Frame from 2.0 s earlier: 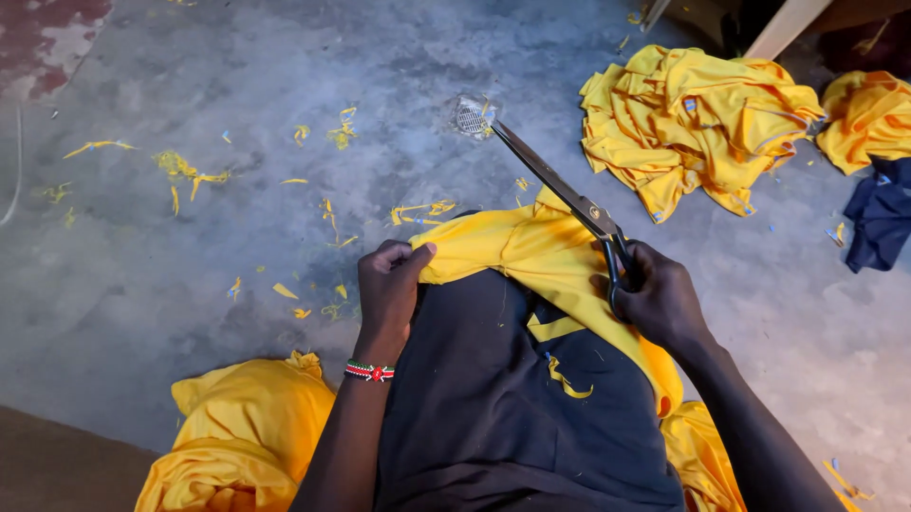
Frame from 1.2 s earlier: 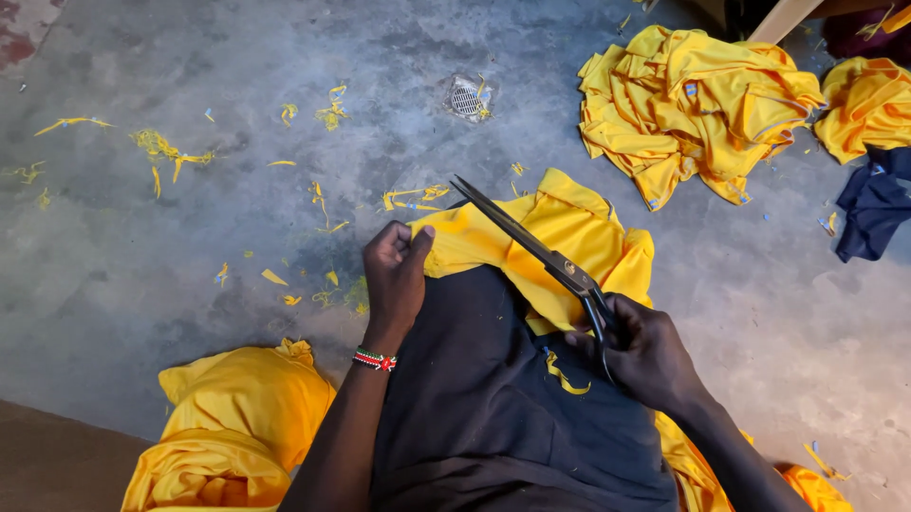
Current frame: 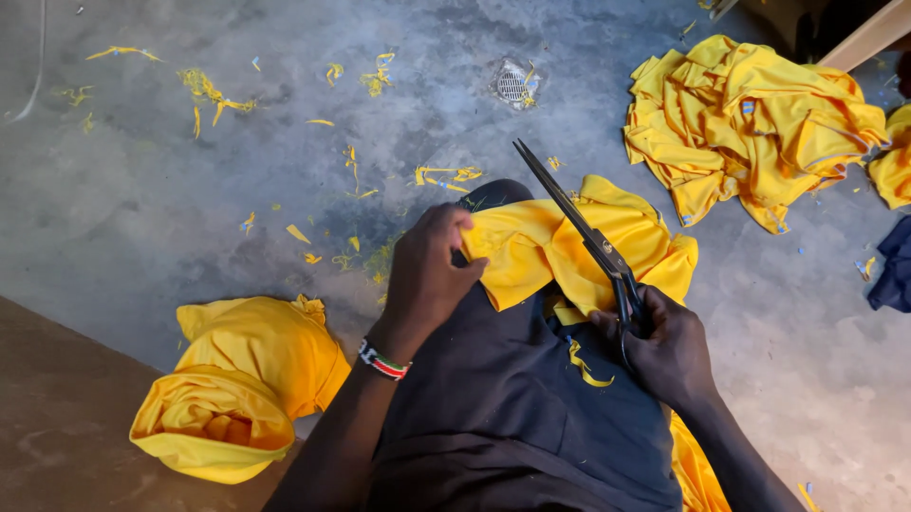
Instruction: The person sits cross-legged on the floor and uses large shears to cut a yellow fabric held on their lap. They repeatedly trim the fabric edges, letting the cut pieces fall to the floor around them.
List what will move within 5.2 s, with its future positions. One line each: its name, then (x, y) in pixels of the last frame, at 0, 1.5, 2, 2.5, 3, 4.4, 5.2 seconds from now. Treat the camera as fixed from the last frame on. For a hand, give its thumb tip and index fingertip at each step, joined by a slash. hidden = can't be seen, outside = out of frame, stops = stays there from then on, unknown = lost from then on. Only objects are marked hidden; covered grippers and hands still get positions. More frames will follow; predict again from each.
large black-handled shears: (604, 249) (608, 251) (608, 249) (610, 249) (629, 272) (611, 286) (581, 273)
left hand: (484, 264)/(470, 226) (472, 238)/(494, 235) (475, 234)/(478, 245) (485, 237)/(491, 239) (475, 244)/(478, 243) (468, 242)/(471, 238) (462, 247)/(466, 242)
right hand: (597, 324)/(613, 319) (607, 319)/(626, 318) (610, 322)/(635, 320) (615, 322)/(634, 319) (655, 356)/(692, 325) (646, 359)/(690, 332) (658, 340)/(665, 309)

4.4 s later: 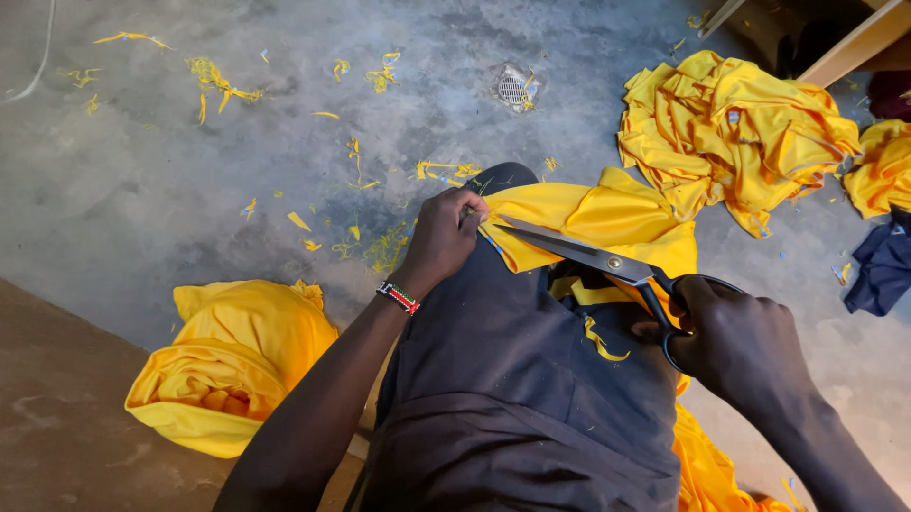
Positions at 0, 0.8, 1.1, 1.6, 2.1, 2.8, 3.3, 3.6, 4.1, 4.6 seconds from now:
large black-handled shears: (613, 263) (584, 252) (582, 251) (580, 249) (573, 245) (568, 210) (509, 187) (517, 188) (510, 191) (509, 192)
left hand: (476, 218)/(480, 215) (471, 221)/(476, 216) (470, 217)/(475, 215) (470, 218)/(475, 215) (468, 218)/(474, 214) (418, 218)/(421, 217) (423, 230)/(419, 210) (479, 222)/(478, 217) (454, 215)/(454, 207) (466, 218)/(470, 217)
right hand: (645, 332)/(687, 308) (656, 317)/(664, 287) (649, 319)/(662, 282) (652, 315)/(662, 281) (637, 306)/(651, 279) (584, 278)/(616, 273) (511, 258)/(530, 258) (513, 263)/(527, 261) (509, 262)/(523, 259) (517, 266)/(525, 256)

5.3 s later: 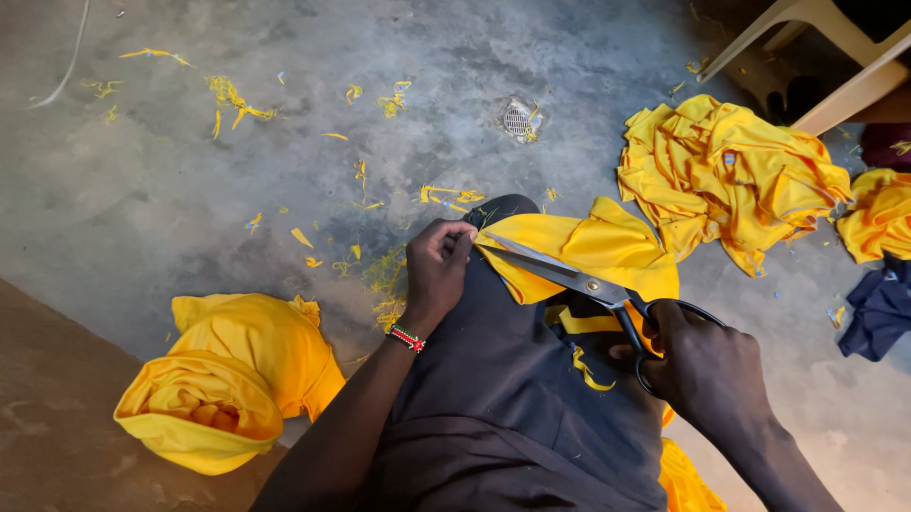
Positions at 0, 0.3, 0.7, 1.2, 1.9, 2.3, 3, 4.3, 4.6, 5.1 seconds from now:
large black-handled shears: (592, 286) (581, 281) (521, 227) (601, 191) (550, 215) (528, 218) (527, 228) (599, 303) (598, 298) (598, 288)
yellow shirt with blue-striped cuff: (598, 253) (598, 253) (618, 262) (600, 263) (611, 270) (602, 267) (598, 276) (595, 269) stops
left hand: (472, 237)/(475, 236) (471, 240)/(473, 241) (477, 247)/(482, 206) (499, 247)/(517, 231) (509, 264)/(511, 268) (489, 273)/(483, 261) (474, 260)/(483, 264) (478, 272)/(483, 275) (481, 265)/(474, 274) (471, 267)/(471, 267)
right hand: (618, 355)/(660, 331) (620, 346)/(652, 329) (526, 303)/(542, 290) (566, 255)/(585, 261) (533, 274)/(550, 281) (524, 281)/(537, 281) (526, 290)/(540, 286) (620, 369)/(647, 357) (625, 366)/(647, 352) (666, 345)/(670, 331)

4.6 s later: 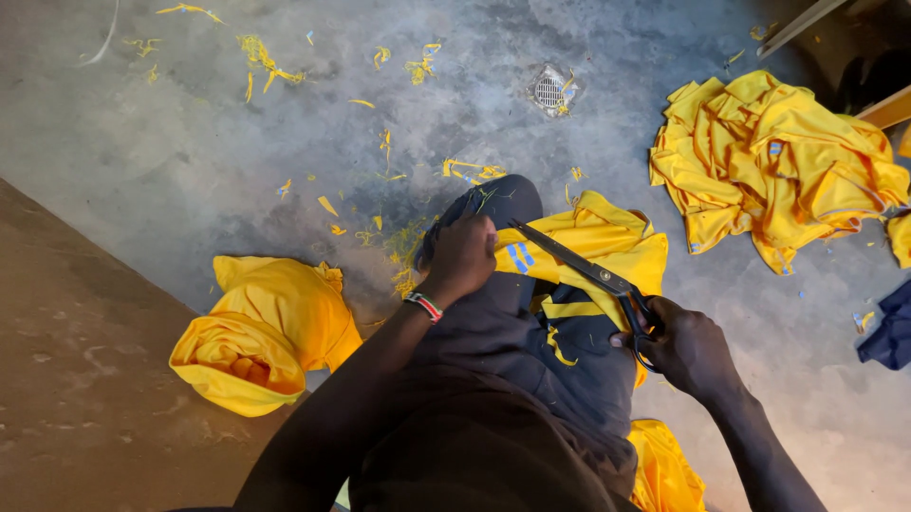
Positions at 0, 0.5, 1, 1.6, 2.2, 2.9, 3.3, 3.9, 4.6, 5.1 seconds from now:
large black-handled shears: (605, 277) (605, 268) (597, 264) (601, 268) (607, 269) (590, 269) (588, 275) (604, 283) (584, 270) (594, 216)
yellow shirt with blue-striped cuff: (602, 246) (605, 244) (604, 239) (605, 239) (606, 236) (605, 235) (606, 235) (606, 239) (604, 237) (582, 244)
left hand: (495, 236)/(488, 244) (484, 238)/(484, 238) (485, 238)/(487, 235) (484, 230)/(487, 228) (484, 228)/(486, 222) (485, 230)/(487, 223) (482, 232)/(487, 220) (487, 228)/(487, 222) (484, 215)/(482, 217) (497, 251)/(493, 249)
right hand: (622, 344)/(646, 333) (663, 328)/(669, 315) (658, 326)/(657, 301) (624, 330)/(661, 317) (629, 336)/(666, 320) (609, 336)/(644, 319) (609, 339)/(633, 338) (610, 331)/(653, 340) (603, 331)/(629, 326) (589, 279)/(621, 278)

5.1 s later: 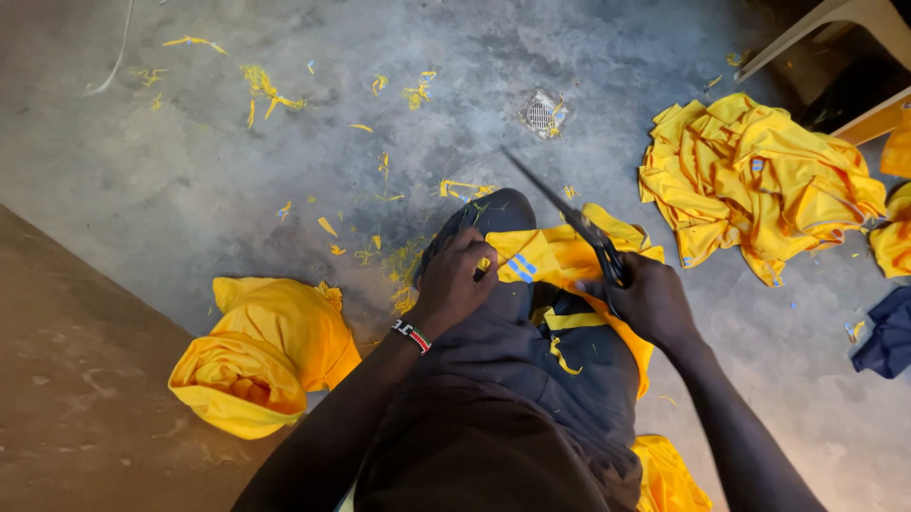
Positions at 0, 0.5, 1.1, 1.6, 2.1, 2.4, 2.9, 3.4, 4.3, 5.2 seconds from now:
large black-handled shears: (587, 229) (536, 183) (503, 207) (551, 190) (542, 233) (541, 233) (538, 242) (586, 292) (592, 316) (574, 303)
yellow shirt with blue-striped cuff: (576, 256) (615, 259) (614, 252) (603, 244) (587, 250) (593, 247) (590, 250) (584, 260) (587, 272) (584, 263)
left hand: (495, 266)/(491, 264) (501, 251)/(505, 255) (505, 229)/(502, 215) (475, 241)/(455, 221) (509, 265)/(496, 227) (504, 258)/(490, 227) (509, 278)/(492, 231) (523, 264)/(503, 226) (515, 282)/(502, 242) (516, 276)/(503, 236)
right hand: (586, 290)/(616, 288) (523, 254)/(535, 248) (516, 284)/(523, 273) (537, 256)/(565, 257) (540, 292)/(554, 290) (529, 290)/(554, 293) (541, 296)/(558, 295) (592, 358)/(622, 349) (613, 385)/(635, 369) (575, 371)/(609, 364)

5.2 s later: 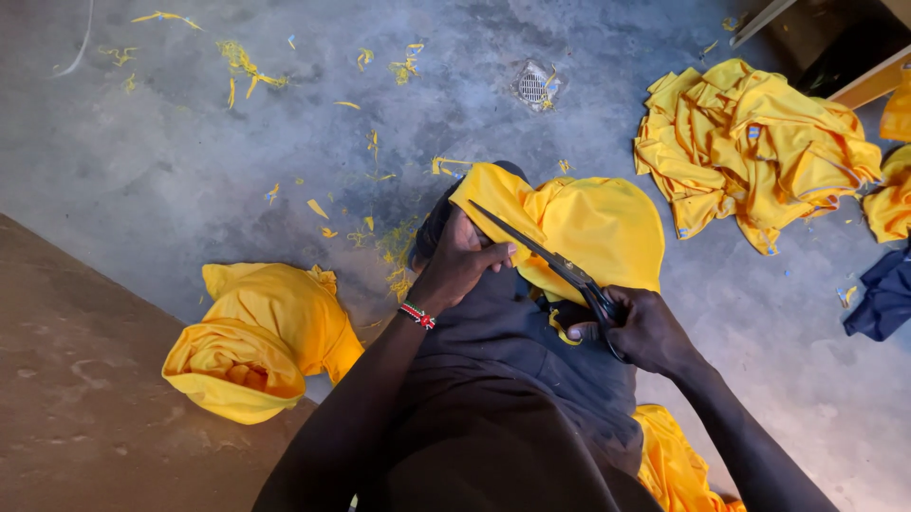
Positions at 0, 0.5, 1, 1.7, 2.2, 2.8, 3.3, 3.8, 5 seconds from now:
left hand: (513, 245)/(499, 206) (518, 251)/(507, 219) (520, 220)/(510, 211) (527, 238)/(509, 203) (533, 250)/(516, 212) (517, 249)/(509, 219) (521, 250)/(519, 218) (519, 246)/(513, 220) (542, 254)/(525, 234)
right hand: (572, 339)/(606, 331) (567, 345)/(599, 321) (586, 335)/(614, 328) (587, 346)/(622, 329) (574, 342)/(607, 319) (585, 355)/(627, 343) (576, 342)/(619, 333) (573, 349)/(619, 332) (578, 332)/(608, 322)

